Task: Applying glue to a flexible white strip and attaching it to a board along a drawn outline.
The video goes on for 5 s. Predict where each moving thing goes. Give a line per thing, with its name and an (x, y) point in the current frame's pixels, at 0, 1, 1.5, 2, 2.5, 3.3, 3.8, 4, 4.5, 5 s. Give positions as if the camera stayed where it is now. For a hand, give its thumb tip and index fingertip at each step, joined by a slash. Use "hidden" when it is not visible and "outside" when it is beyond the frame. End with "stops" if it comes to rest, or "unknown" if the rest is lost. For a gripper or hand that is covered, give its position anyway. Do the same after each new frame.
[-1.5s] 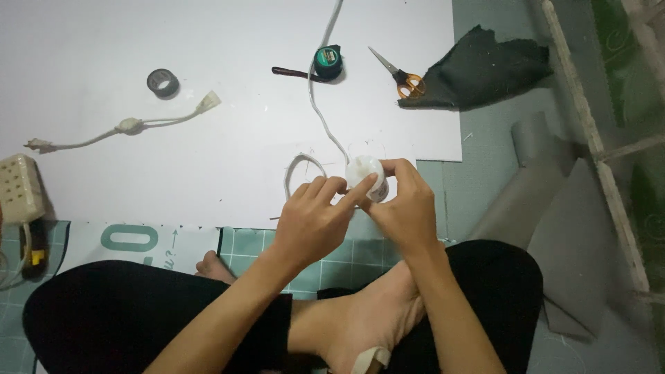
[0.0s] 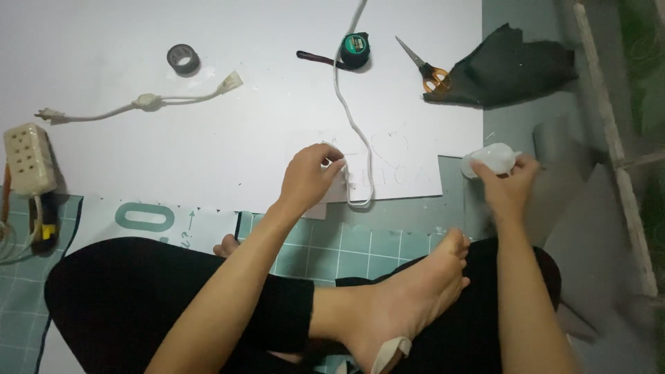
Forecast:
translucent white glue bottle: (492, 161) (509, 175) stops
flexible white strip: (361, 135) (368, 144) (360, 142) (356, 138) (362, 136) (361, 133) (374, 133) stops
left hand: (340, 163)/(340, 157) (347, 199)/(348, 152) (352, 212)/(346, 154) (351, 208)/(350, 153) (354, 209)/(350, 153) (356, 166)/(356, 154) (372, 159)/(370, 145) (373, 159)/(370, 147) (368, 175)/(368, 158) (368, 174)/(366, 161)
right hand: (477, 159)/(516, 159) (393, 201)/(394, 201) (379, 198)/(376, 199) (373, 190)/(370, 184) (375, 188)/(371, 182) (376, 188)/(372, 185) (381, 187)/(376, 185) (382, 189)/(377, 187) (377, 187)/(376, 185) (378, 183)/(375, 182)

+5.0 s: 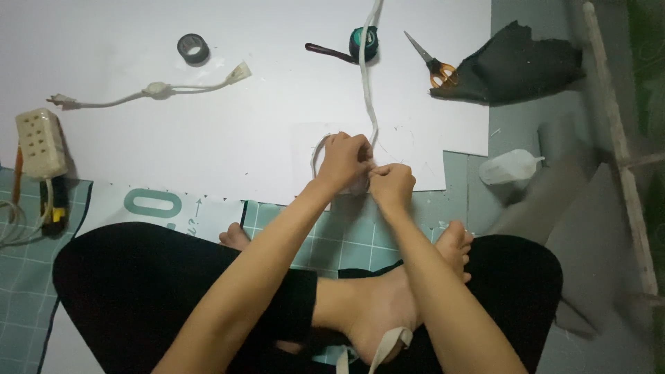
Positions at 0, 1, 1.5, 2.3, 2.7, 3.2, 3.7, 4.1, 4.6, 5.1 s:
left hand: (368, 167)/(367, 154) (362, 165)/(363, 156) (364, 165)/(364, 150) (356, 159)/(362, 147) (361, 162)/(364, 149) (366, 160)/(364, 147) (369, 166)/(364, 153) stops
right hand: (379, 177)/(375, 175) (381, 177)/(374, 178) (384, 178)/(374, 181) (379, 179)/(375, 178) (383, 183)/(385, 179) (379, 175)/(377, 177) (385, 172)/(381, 177) (384, 176)/(385, 176) (384, 170)/(385, 167) (381, 166)/(382, 163)

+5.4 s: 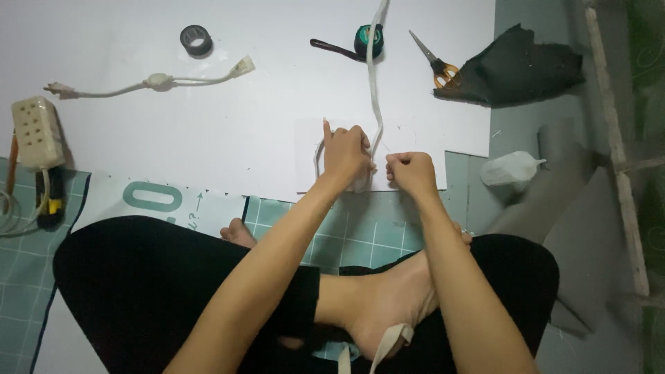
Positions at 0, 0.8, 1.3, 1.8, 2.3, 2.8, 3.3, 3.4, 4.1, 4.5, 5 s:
left hand: (373, 167)/(365, 150) (371, 166)/(364, 150) (370, 166)/(364, 155) (365, 194)/(357, 137) (372, 181)/(354, 130) (373, 175)/(355, 128) (374, 175)/(353, 129) (372, 175)/(353, 129) (369, 175)/(354, 127) (367, 177)/(355, 127) (367, 176)/(372, 136)
right hand: (386, 165)/(388, 163) (381, 164)/(381, 162) (378, 162)/(377, 160) (375, 162)/(376, 161) (375, 163)/(374, 164) (376, 161)/(375, 162) (386, 163)/(383, 162) (378, 165)/(380, 164) stops

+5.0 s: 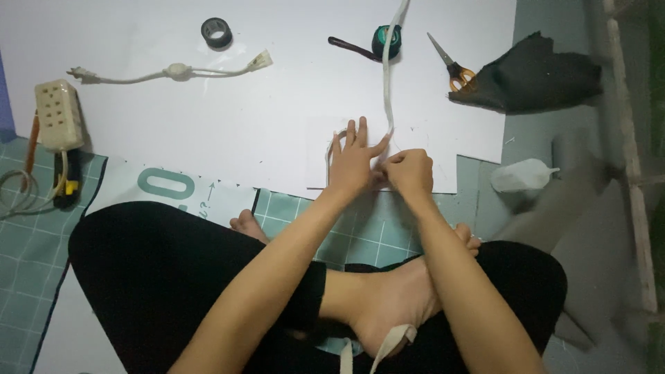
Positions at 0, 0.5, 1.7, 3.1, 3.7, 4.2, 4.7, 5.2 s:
left hand: (379, 178)/(387, 139) (382, 173)/(389, 140) (378, 183)/(380, 162) (375, 181)/(376, 175) (379, 184)/(378, 165) (379, 185)/(378, 173) (380, 191)/(369, 142) (381, 184)/(356, 138)
right hand: (393, 167)/(389, 166) (387, 169)/(390, 167) (391, 170)/(392, 170) (400, 164)/(400, 166) (402, 159)/(403, 163) (401, 157)/(400, 163) (414, 156)/(413, 160) (441, 161)/(457, 160)

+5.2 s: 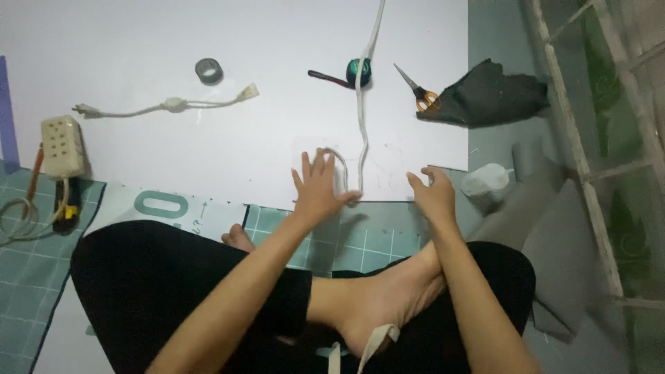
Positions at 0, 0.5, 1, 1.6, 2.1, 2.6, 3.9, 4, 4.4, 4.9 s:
flexible white strip: (366, 144) (367, 143) (360, 142) (349, 142) (346, 145) (342, 144) (366, 137) stops
small board with drawn outline: (359, 168) (352, 166) (352, 167) (339, 166) (337, 169) (331, 169) (331, 169) (331, 169) (332, 173) (330, 175)
left hand: (358, 196)/(333, 156) (317, 160)/(288, 153) (308, 146)/(282, 141) (328, 182)/(326, 174) (332, 185)/(332, 181) (323, 182)/(324, 184) (328, 180)/(326, 176) (327, 181)/(325, 175) (329, 190)/(321, 170) (327, 193)/(335, 167)
right hand: (412, 173)/(427, 171) (415, 172)/(430, 174) (411, 176)/(428, 182) (398, 182)/(414, 189) (395, 180)/(404, 188) (361, 125)/(360, 116) (401, 139)/(391, 120) (389, 151)/(387, 140) (388, 178)/(390, 176) (394, 210)/(390, 194)

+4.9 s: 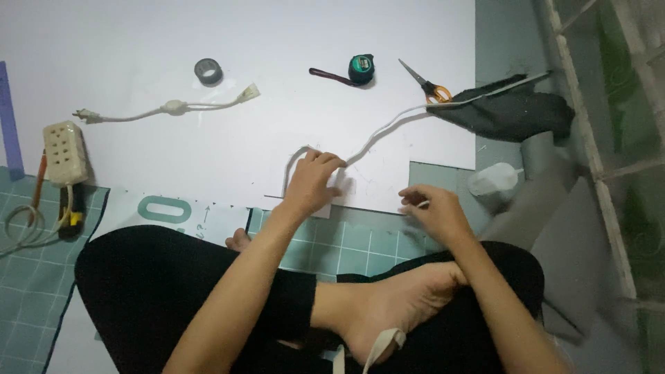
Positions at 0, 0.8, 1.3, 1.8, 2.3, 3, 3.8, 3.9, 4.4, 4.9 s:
translucent white glue bottle: (494, 180) (494, 180) (494, 180) (497, 180) (492, 181) (381, 164) (387, 160) (389, 160) (387, 163) (381, 168)
left hand: (337, 194)/(345, 167) (331, 196)/(333, 161) (337, 165)/(333, 149) (338, 155)/(332, 139) (310, 153)/(305, 142) (304, 158)/(302, 149) (310, 209)/(323, 189) (311, 208)/(322, 191) (312, 187)/(316, 174) (311, 169)/(311, 154)
right hand: (406, 210)/(402, 193) (494, 202)/(510, 189) (494, 203)/(512, 192) (469, 192)/(499, 174) (468, 185)/(497, 175) (379, 188)/(396, 153) (377, 184)/(394, 150) (378, 183)/(396, 150) (377, 187)/(393, 153) (376, 193)/(389, 160)

